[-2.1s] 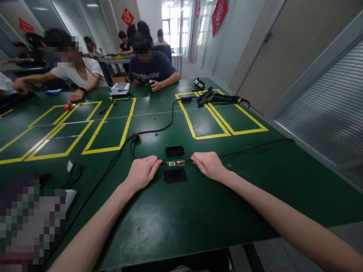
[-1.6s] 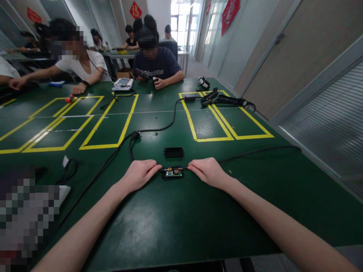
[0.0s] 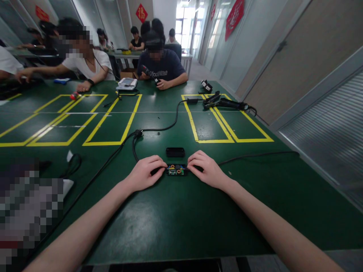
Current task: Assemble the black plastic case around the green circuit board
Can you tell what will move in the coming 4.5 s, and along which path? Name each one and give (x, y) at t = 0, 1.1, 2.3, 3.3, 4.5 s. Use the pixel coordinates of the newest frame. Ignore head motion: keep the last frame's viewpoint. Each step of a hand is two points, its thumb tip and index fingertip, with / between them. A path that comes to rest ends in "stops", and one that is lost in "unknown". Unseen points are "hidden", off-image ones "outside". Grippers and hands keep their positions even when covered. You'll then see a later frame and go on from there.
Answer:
deep black plastic case cover: (176, 152) (176, 152) (176, 158) stops
left hand: (163, 168)/(168, 169) (167, 169)/(169, 170) (171, 176)/(170, 163) stops
right hand: (187, 166)/(188, 172) (187, 166)/(189, 171) (190, 162)/(182, 155) stops

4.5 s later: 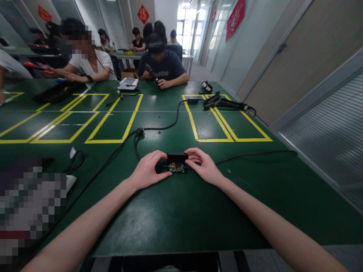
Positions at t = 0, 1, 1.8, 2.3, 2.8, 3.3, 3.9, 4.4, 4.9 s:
deep black plastic case cover: (177, 158) (176, 167) (178, 169) (179, 169) (172, 170) (179, 173) (179, 172) (251, 128) (247, 137)
left hand: (169, 172)/(167, 160) (169, 173)/(168, 167) (175, 175)/(174, 167) (177, 174)/(177, 166) (178, 178)/(177, 167) (178, 176)/(174, 173) (174, 174)/(179, 164) (167, 169)/(179, 167) (170, 171)/(180, 163)
right hand: (185, 161)/(184, 155) (185, 174)/(180, 168) (179, 176)/(177, 167) (179, 178)/(178, 165) (184, 174)/(175, 171) (180, 178)/(175, 167) (179, 181)/(170, 170) (251, 126)/(247, 120) (241, 138)/(244, 134)

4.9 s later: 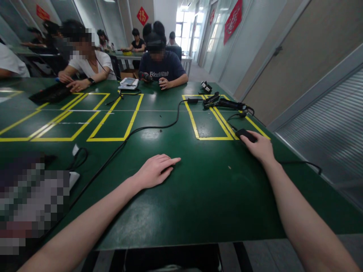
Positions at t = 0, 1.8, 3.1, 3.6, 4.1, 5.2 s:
green circuit board with black power cord: hidden (243, 136) (262, 131) (263, 135) hidden (181, 174)
flat black plastic case base: hidden (249, 142) (249, 142) (249, 142) hidden (179, 193)
left hand: (172, 167)/(182, 160) (174, 169)/(179, 167) (174, 169)/(179, 169) (174, 169)/(179, 169) (174, 169)/(178, 169) (179, 179)/(180, 168)
right hand: (240, 136)/(243, 132) (244, 138)/(250, 131) (255, 135)/(259, 127) (256, 135)/(257, 133) unknown

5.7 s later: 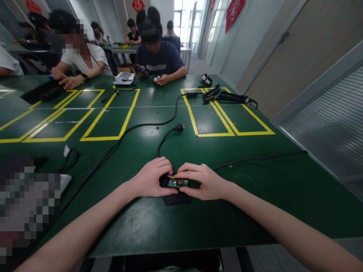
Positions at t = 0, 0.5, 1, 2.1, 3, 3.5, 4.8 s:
green circuit board with black power cord: (178, 182) (176, 183) (175, 179) (172, 174) (173, 175) (172, 175) (175, 163)
deep black plastic case cover: hidden (176, 169) (175, 165) (174, 161) (174, 157) (174, 154) (175, 154)
left hand: (178, 191)/(170, 180) (178, 194)/(174, 172) (175, 191)/(170, 171) (175, 188)/(167, 167) (165, 177)/(170, 162) (171, 179)/(171, 162) (164, 160)/(160, 168)
right hand: (180, 190)/(173, 181) (179, 189)/(172, 181) (179, 189)/(175, 173) (179, 181)/(176, 169) (185, 176)/(182, 162) (182, 176)/(176, 162) (189, 163)/(190, 165)

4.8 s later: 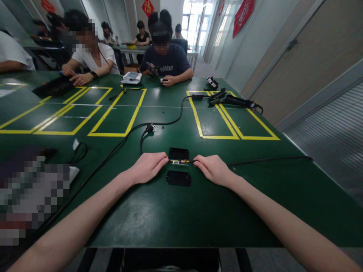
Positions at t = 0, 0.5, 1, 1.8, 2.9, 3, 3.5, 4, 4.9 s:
green circuit board with black power cord: (180, 162) (180, 173) (180, 172) (181, 173) (181, 172) (181, 172) (181, 172) (181, 172) hidden
deep black plastic case cover: (179, 153) (179, 153) (179, 153) (179, 153) (179, 153) (179, 153) (181, 160) (181, 161) (181, 170)
left hand: (168, 159)/(163, 166) (170, 166)/(159, 175) (169, 166)/(163, 173) (167, 171)/(167, 175) (170, 164)/(170, 159) (170, 165)/(172, 151) (173, 181)/(178, 150) (173, 184)/(177, 148) (175, 177)/(172, 170)
right hand: (192, 163)/(193, 166) (192, 170)/(192, 173) (192, 171)/(190, 172) (191, 168)/(192, 174) (188, 164)/(185, 149) (188, 164)/(184, 150) (189, 161)/(188, 158) (189, 162)/(189, 158) (188, 174)/(188, 168)

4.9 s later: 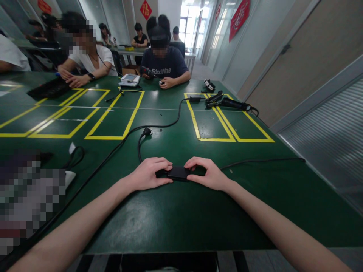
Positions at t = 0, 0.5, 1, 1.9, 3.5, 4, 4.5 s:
deep black plastic case cover: (179, 173) (179, 170) (180, 172) (178, 171) hidden (263, 141) (265, 142)
left hand: (173, 181)/(170, 173) (176, 176)/(179, 167) (178, 178)/(182, 165) (178, 175)/(175, 168) (171, 174)/(177, 171) stops

